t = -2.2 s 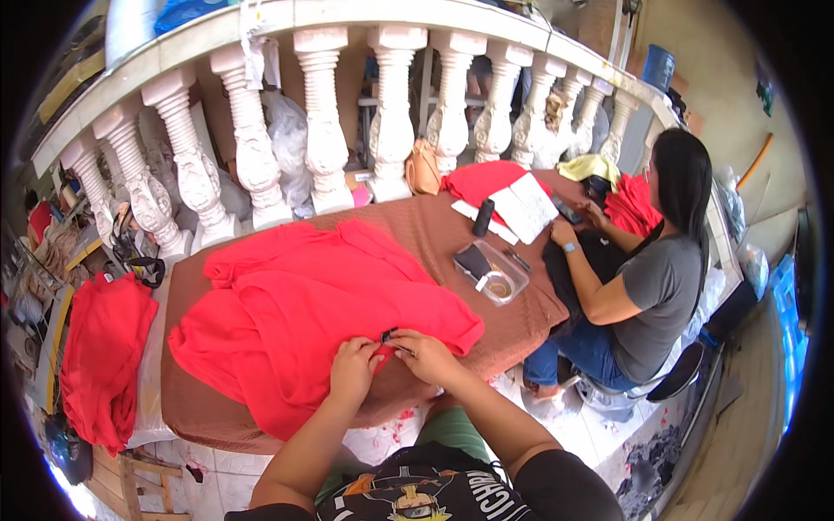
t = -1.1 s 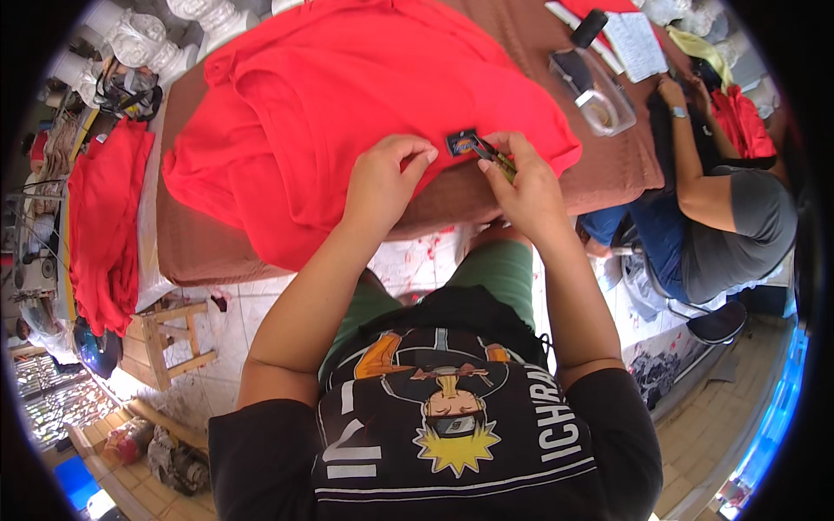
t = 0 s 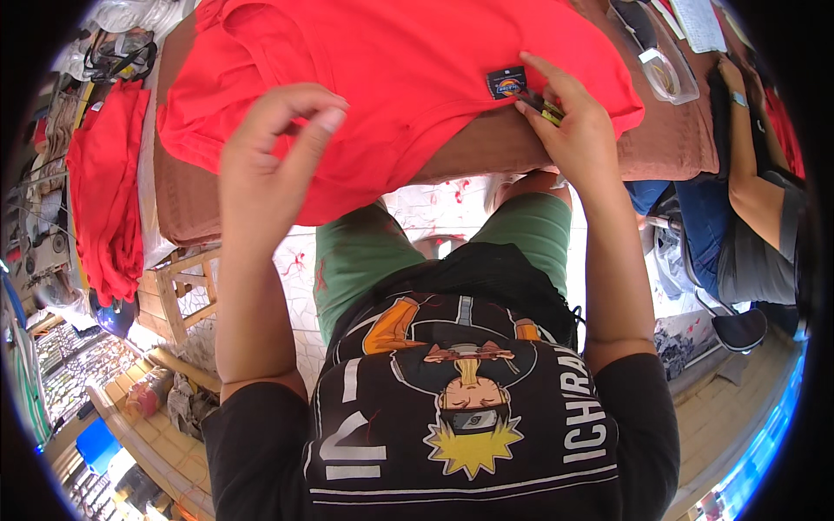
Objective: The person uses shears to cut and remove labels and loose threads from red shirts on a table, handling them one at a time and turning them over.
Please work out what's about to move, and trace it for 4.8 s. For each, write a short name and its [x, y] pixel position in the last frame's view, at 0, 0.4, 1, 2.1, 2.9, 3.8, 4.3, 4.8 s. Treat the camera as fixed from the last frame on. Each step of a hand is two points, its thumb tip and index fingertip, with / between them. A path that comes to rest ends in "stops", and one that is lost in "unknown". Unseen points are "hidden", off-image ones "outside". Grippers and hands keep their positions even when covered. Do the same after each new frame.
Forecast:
yellow-handled thread snips: [541, 108] [568, 67] [602, 103] [462, 140] [471, 145] [449, 152] [457, 146] [444, 161]
left hand: [332, 115]/[336, 101] [413, 168]/[413, 134] [402, 214]/[406, 203] [417, 168]/[413, 149] [409, 134]/[402, 137] [411, 127]/[399, 134] [398, 116]/[394, 117] [407, 135]/[405, 138]
right hand: [530, 104]/[533, 75] [563, 67]/[562, 45] [572, 96]/[570, 76] [452, 147]/[441, 130] [459, 155]/[461, 132] [442, 162]/[446, 145] [449, 157]/[457, 139] [438, 169]/[444, 150]

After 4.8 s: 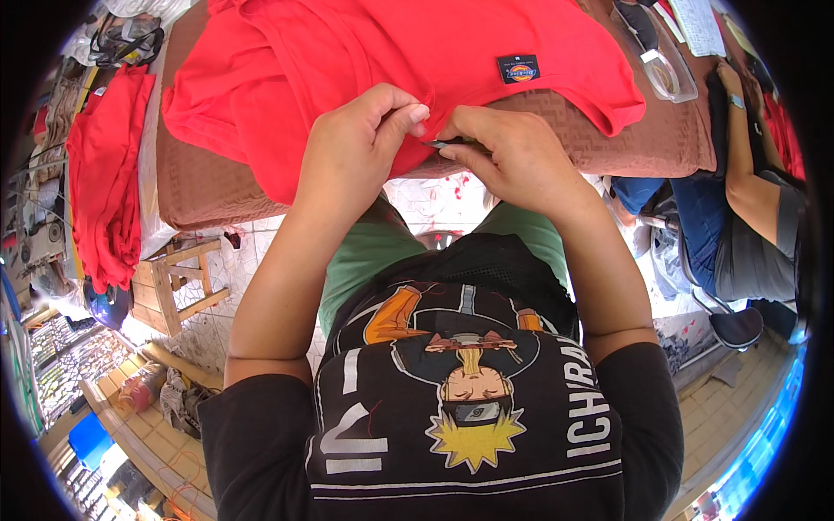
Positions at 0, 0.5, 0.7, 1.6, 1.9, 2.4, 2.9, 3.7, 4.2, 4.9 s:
yellow-handled thread snips: [455, 145] [490, 111] [494, 111] [463, 135] [484, 117] [477, 132] [488, 124] [472, 143] stops
left hand: [421, 117]/[418, 120] [410, 172]/[418, 139] [412, 147]/[420, 121] [408, 116]/[417, 108] [430, 136]/[431, 128] [420, 120]/[425, 117] [430, 137]/[426, 131] [411, 110]/[420, 109] [422, 119]/[425, 120] [424, 116]/[423, 117]
right hand: [449, 153]/[455, 135] [472, 125]/[479, 96] [479, 124]/[483, 88] [454, 139]/[443, 117] [466, 122]/[464, 98] [453, 138]/[451, 115] [456, 133]/[462, 95] [461, 152]/[466, 133] [461, 162]/[468, 140] [466, 154]/[474, 137]

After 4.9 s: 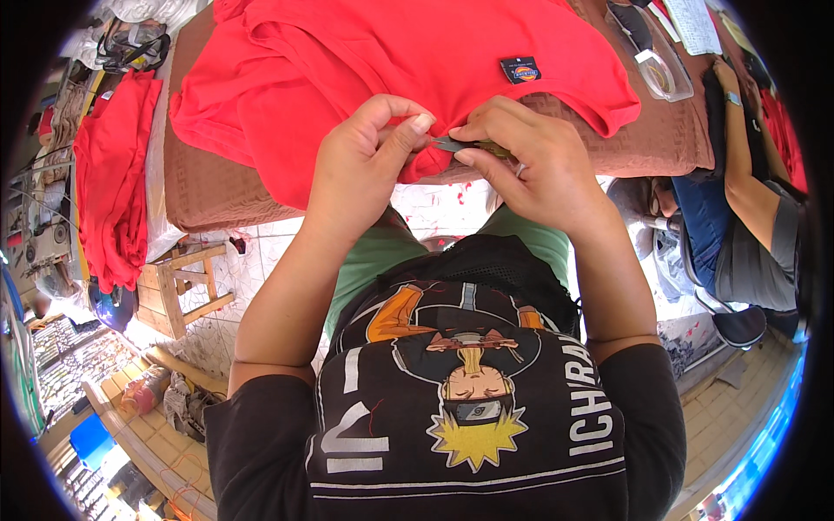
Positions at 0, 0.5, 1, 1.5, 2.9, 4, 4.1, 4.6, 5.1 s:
yellow-handled thread snips: [470, 146] [543, 124] [720, 81] [703, 85] [661, 96] [649, 97] [649, 98] [647, 97] [643, 95]
left hand: [423, 120]/[422, 121] [404, 201]/[432, 178] [438, 199]/[439, 166] [430, 157]/[439, 142] [402, 183]/[406, 167] [406, 195]/[389, 192] [405, 229]/[394, 225] [392, 176]/[409, 181] [368, 249]/[364, 240]
right hand: [465, 156]/[472, 140] [533, 135]/[535, 110] [729, 71]/[720, 52] [694, 92]/[688, 73] [651, 102]/[651, 91] [640, 105]/[635, 88] [641, 105]/[637, 88] [635, 105]/[632, 89] [631, 102]/[630, 86]

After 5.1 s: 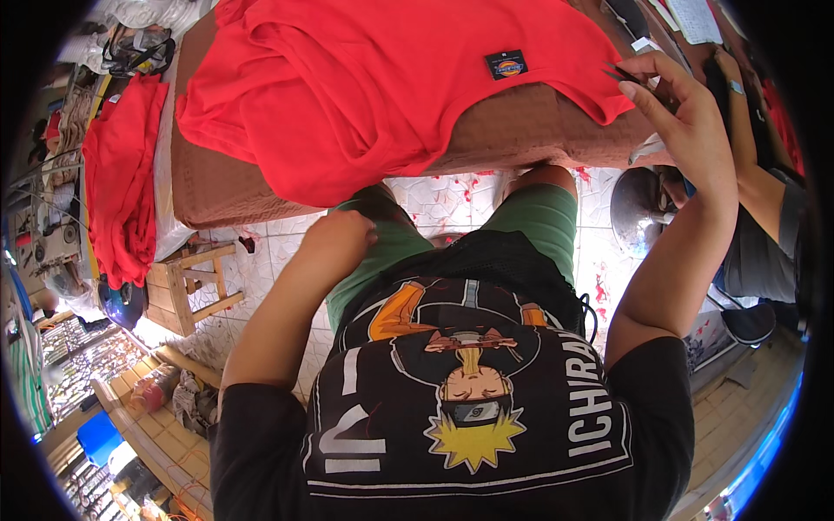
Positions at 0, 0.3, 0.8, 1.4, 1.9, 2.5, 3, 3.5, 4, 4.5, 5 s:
red shirt with black label: [399, 76] [399, 76] [419, 49] [429, 44] [432, 43] [447, 30] [315, 75] [384, 42] [405, 30] [380, 30] [376, 29]
yellow-handled thread snips: [637, 79] [645, 78] [571, 78] [569, 81] [555, 80] [602, 68] [490, 101] [535, 72] [536, 78] [512, 98] [498, 117]
left hand: [371, 243]/[367, 233] [388, 230]/[388, 207] [528, 77]/[527, 62] [520, 68]/[514, 67] [515, 52]/[507, 58] [432, 78]/[442, 71] [388, 114]/[378, 113] [417, 99]/[405, 67] [445, 105]/[439, 99] [436, 90]/[433, 91] [436, 86]/[432, 91]
right hand: [626, 87]/[624, 71] [634, 86]/[633, 66] [554, 84]/[556, 54] [556, 83]/[552, 71] [548, 86]/[544, 71] [584, 74]/[587, 51] [445, 99]/[466, 106] [504, 74]/[504, 86] [503, 76]/[506, 93] [487, 100]/[508, 75] [473, 128]/[486, 102]

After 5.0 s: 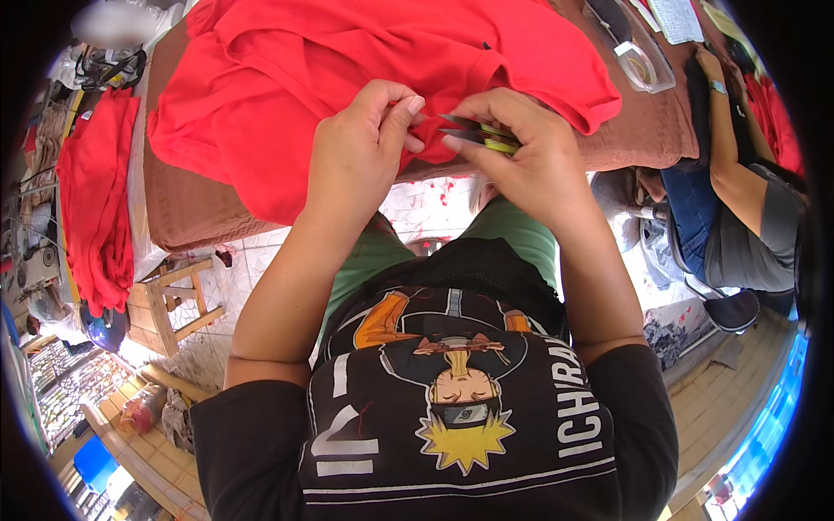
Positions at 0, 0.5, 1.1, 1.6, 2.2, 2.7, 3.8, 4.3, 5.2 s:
red shirt with black label: [380, 76] [363, 81] [378, 81] [396, 70] [386, 74] [393, 72] [398, 81] [401, 78] [411, 73]
yellow-handled thread snips: [482, 133] [475, 130] [496, 129] [483, 130] [517, 115] [496, 128] [508, 128] [496, 148] [496, 155]
left hand: [416, 101]/[411, 104] [429, 110]/[426, 124] [429, 138]/[429, 108] [433, 138]/[431, 101] [431, 135]/[435, 112] [420, 123]/[418, 120] [412, 180]/[393, 157] [429, 156]/[419, 150] [437, 138]/[434, 130]
right hand: [456, 145]/[469, 117] [452, 136]/[467, 118] [466, 131]/[461, 108] [461, 137]/[457, 112] [476, 115]/[480, 102] [473, 140]/[479, 113] [482, 143]/[492, 110] [469, 146]/[476, 129] [464, 154]/[470, 122]

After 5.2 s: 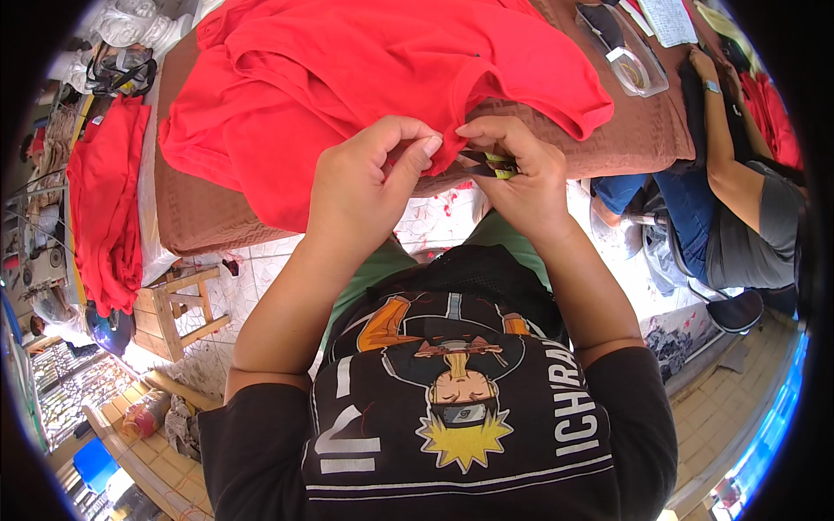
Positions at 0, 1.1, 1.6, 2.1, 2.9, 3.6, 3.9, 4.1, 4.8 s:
red shirt with black label: [382, 86] [385, 88] [389, 76] [382, 88] [383, 88] [386, 90] [386, 91] [380, 97] [351, 91]
yellow-handled thread snips: [490, 162] [499, 149] [505, 148] [484, 160] [490, 157] [475, 161] [477, 163] [526, 126] [411, 127]
left hand: [433, 146]/[430, 139] [429, 135]/[430, 137] [417, 154]/[396, 176] [426, 188]/[421, 143] [420, 151]/[416, 149] [427, 154]/[425, 155] [430, 161]/[425, 162] [299, 145]/[313, 188] [239, 68]/[219, 50]
right hand: [461, 162]/[464, 131] [474, 169]/[486, 137] [479, 157]/[494, 137] [473, 172]/[456, 141] [466, 169]/[472, 144] [462, 175]/[464, 151] [464, 175]/[473, 155] [513, 136]/[511, 105] [395, 156]/[417, 113]

